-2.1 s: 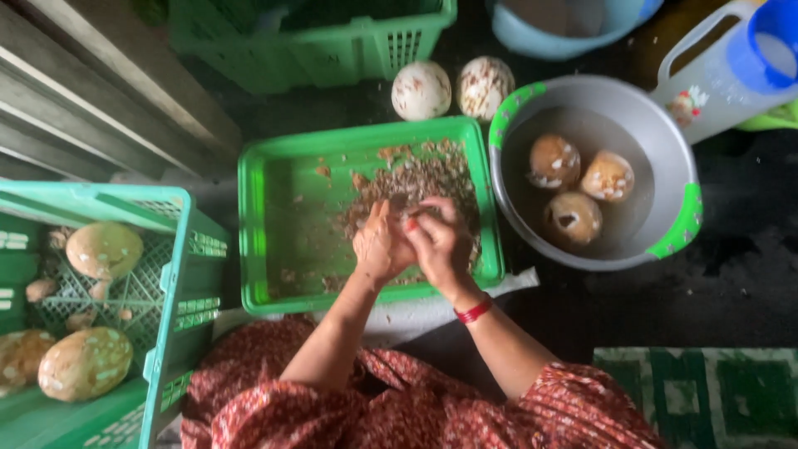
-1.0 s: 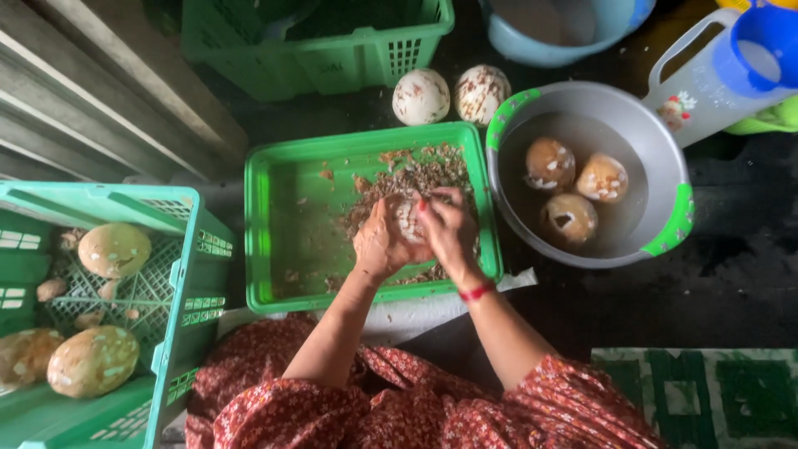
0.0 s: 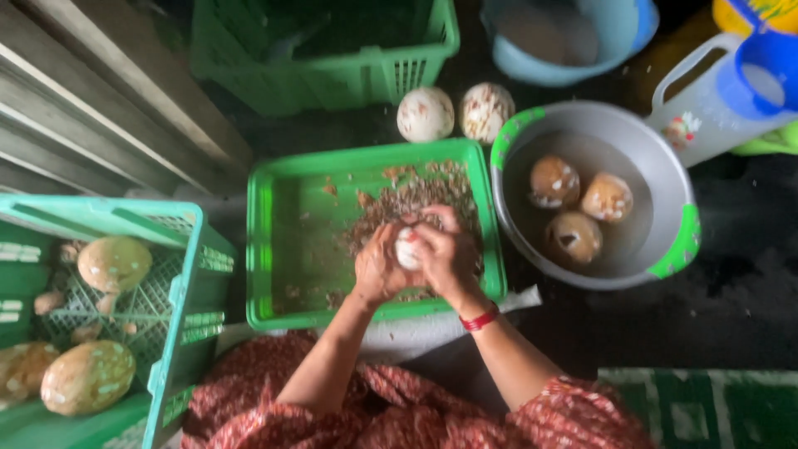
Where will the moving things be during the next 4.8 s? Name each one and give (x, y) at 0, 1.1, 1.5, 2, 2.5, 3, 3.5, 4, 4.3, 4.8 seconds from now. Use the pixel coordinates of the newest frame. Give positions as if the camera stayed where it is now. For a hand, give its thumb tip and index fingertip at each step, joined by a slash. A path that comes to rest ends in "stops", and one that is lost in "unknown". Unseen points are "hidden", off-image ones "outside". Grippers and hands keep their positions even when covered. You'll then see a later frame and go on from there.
mostly peeled white coconut: (409, 248) (415, 259) (408, 254) (422, 249) (426, 256) (419, 243) (405, 253) (418, 247) (419, 244) (423, 240)
dark metal peeler: (424, 221) (431, 207) (419, 236) (422, 195) (440, 204) (428, 202) (397, 233) (437, 217) (436, 192) (436, 203)
left hand: (430, 275)/(410, 226) (429, 291)/(405, 241) (433, 270)/(408, 224) (439, 275)/(417, 223) (442, 284)/(433, 228) (439, 271)/(414, 213) (421, 264)/(413, 237) (438, 269)/(413, 218) (432, 261)/(408, 215) (435, 269)/(420, 211)
right hand: (412, 238)/(410, 235) (421, 215)/(425, 216) (410, 247)/(407, 240) (415, 214)/(416, 217) (431, 207)/(424, 209) (428, 207)/(428, 218) (403, 242)/(403, 230) (427, 229)/(428, 231) (437, 200)/(424, 202) (437, 207)/(432, 206)

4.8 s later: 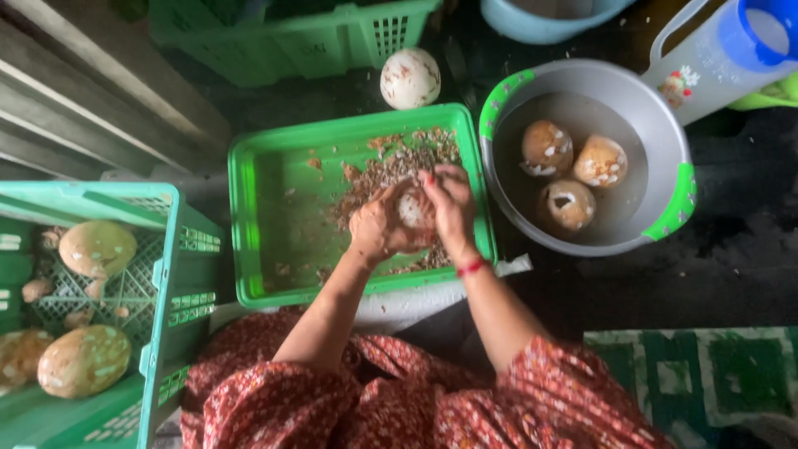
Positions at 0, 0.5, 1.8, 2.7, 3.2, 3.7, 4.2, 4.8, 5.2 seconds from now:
mostly peeled white coconut: (414, 212) (415, 221) (401, 222) (530, 179) (529, 195) (546, 188) (525, 118) (484, 57) (496, 57)
dark metal peeler: (426, 173) (415, 172) hidden (654, 173) (648, 176) (641, 171) (638, 186) (678, 210) (644, 209)
brown coconut with white spots: (546, 148) (546, 148) (546, 148) (546, 148) (546, 148) (546, 148) (546, 148) (546, 148) (545, 168)
left hand: (427, 241)/(411, 183) (425, 257)/(417, 193) (417, 232)/(403, 185) (547, 206)/(566, 171) (533, 166)/(539, 169) (566, 215)/(538, 177) (544, 116)/(517, 68) (522, 71)/(514, 47) (562, 164)/(557, 146)
right hand: (427, 178)/(422, 176) (409, 154)/(405, 162) (404, 206)/(411, 215) (670, 178)/(649, 158) (667, 180)/(648, 162) (665, 178)/(647, 160) (678, 181)/(672, 167) (705, 201)/(706, 192) (680, 196)/(677, 190)

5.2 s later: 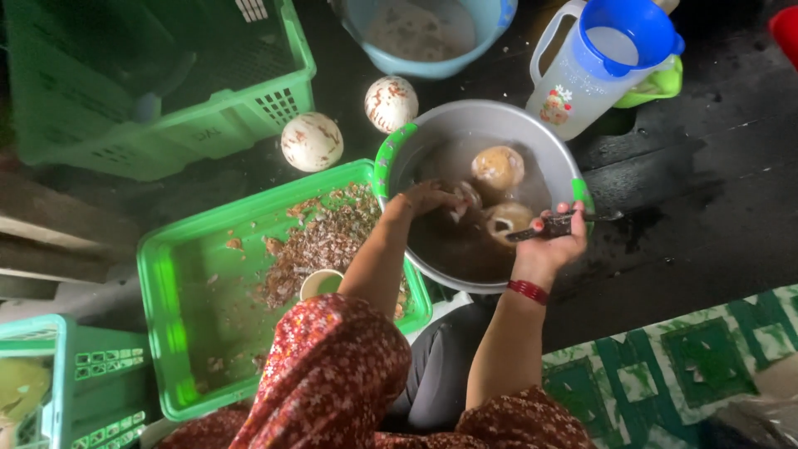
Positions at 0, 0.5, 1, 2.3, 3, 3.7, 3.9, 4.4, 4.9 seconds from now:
dark metal peeler: (555, 226) (545, 210) (415, 184) (269, 316) (314, 296) (364, 272) (377, 283) (408, 309) (408, 309)
brown coconut with white spots: (459, 202) (459, 207) (332, 267) (286, 318) (299, 328) (292, 328) (301, 323) (314, 319) (298, 318)
gray basin with green handles: (481, 196) (481, 196) (481, 196) (481, 196) (481, 196) (481, 196) (481, 196) (495, 189) (505, 187)
left hand: (472, 195)/(466, 178) (478, 219)/(456, 178) (319, 256)/(310, 224) (296, 332)/(274, 311) (324, 349)/(279, 298) (276, 311)/(256, 290) (278, 301)/(277, 305) (301, 291)/(296, 286) (306, 284)/(296, 277)
right hand: (581, 207)/(579, 201) (562, 194)/(559, 186) (401, 219)/(398, 203) (282, 324)/(283, 320) (295, 303)/(299, 310) (355, 277)/(357, 279) (350, 312)/(358, 304) (450, 272)/(446, 262) (439, 274)/(440, 243)

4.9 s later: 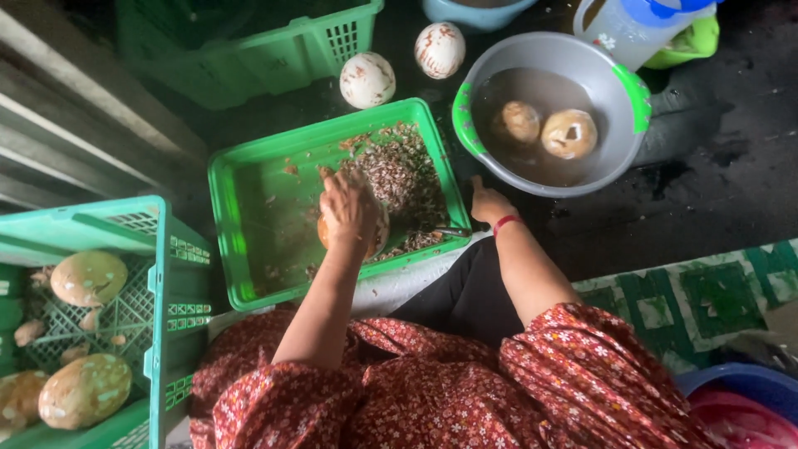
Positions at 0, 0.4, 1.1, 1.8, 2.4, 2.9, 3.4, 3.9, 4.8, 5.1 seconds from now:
brown coconut with white spots: (352, 227) (353, 232) (339, 230) (368, 228) (350, 225) (339, 223) (352, 221) stops
gray basin with green handles: (551, 114) (551, 114) (551, 114) (543, 114) (569, 126) (579, 158) (590, 127) stops
left hand: (365, 190)/(354, 187) (357, 191)/(345, 176) (343, 183)/(334, 169) (358, 197)/(353, 176) (360, 193)/(351, 181) (333, 229)/(322, 229) (301, 239)/(298, 237) (315, 236)/(309, 237) (367, 207)/(341, 193) (366, 210)/(341, 194)
right hand: (475, 208)/(478, 181) (481, 219)/(485, 202) (461, 203)/(459, 206) (504, 166)/(491, 171) (606, 192)/(600, 176) (591, 208)/(605, 192) (613, 190)/(612, 181) (618, 189)/(656, 197) (467, 203)/(450, 176) (463, 189)/(462, 171)

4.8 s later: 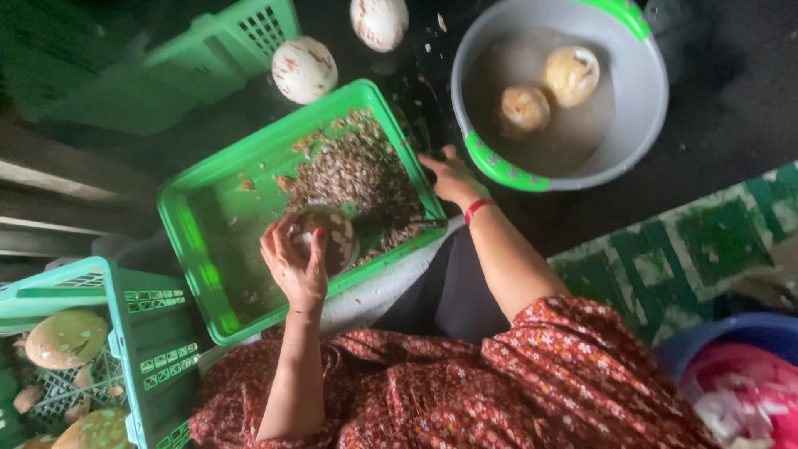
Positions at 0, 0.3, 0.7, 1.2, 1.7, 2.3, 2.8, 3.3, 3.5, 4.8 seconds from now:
brown coconut with white spots: (319, 242) (319, 240) (317, 239) (321, 233) (322, 227) (321, 221) (326, 229) (319, 234) (326, 234) (319, 226)
long dark knife: hidden hidden hidden (428, 125) (343, 192) (314, 237) (370, 206) (385, 232) (395, 249) (307, 241)
left hand: (321, 231)/(293, 218) (323, 233)/(294, 217) (348, 268)/(275, 219) (350, 266)/(283, 223) (347, 258)/(288, 211) (335, 249)/(298, 205) (349, 259)/(294, 212) (345, 260)/(282, 233) (351, 266)/(278, 220) (354, 250)/(288, 222)
right hand: (442, 188)/(419, 162) (435, 172)/(432, 152) (428, 165)/(422, 141) (440, 162)/(454, 130) (352, 204)/(339, 179) (326, 244)/(330, 203) (345, 189)/(362, 185) (354, 191)/(359, 209) (344, 203)/(359, 227) (347, 246)/(346, 238)

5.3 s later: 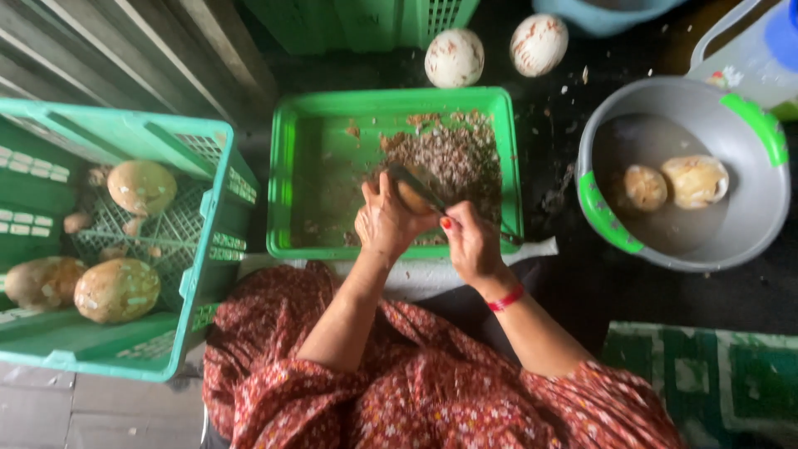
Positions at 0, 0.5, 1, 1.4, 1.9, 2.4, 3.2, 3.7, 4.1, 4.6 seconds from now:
dark metal peeler: (507, 234) (507, 234) (507, 234) (507, 234) (507, 234) (459, 208) (432, 140) (431, 134) (426, 129) (436, 145)
brown coconut with white spots: (409, 192) (411, 190) (414, 189) (415, 188) (411, 183) (410, 186) (417, 196) (426, 195) (424, 186) (415, 186)
long dark knife: (424, 193) (427, 186) (444, 169) (437, 189) (532, 130) (560, 142) stops
left hand: (444, 223)/(392, 172) (447, 221)/(395, 169) (443, 219)/(396, 165) (446, 219)/(397, 161) (438, 218)/(389, 163) (429, 221)/(394, 161) (437, 223)/(416, 173) (443, 225)/(419, 165) (442, 227)/(420, 174) (430, 207)/(414, 180)
right hand: (450, 216)/(449, 217) (447, 212)/(446, 216) (462, 203)/(461, 202) (452, 209)/(451, 216) (533, 170)/(536, 169) (474, 212)/(472, 202) (429, 164)/(430, 163) (433, 161)/(432, 166) (430, 168)/(430, 173) (422, 175)/(422, 178)

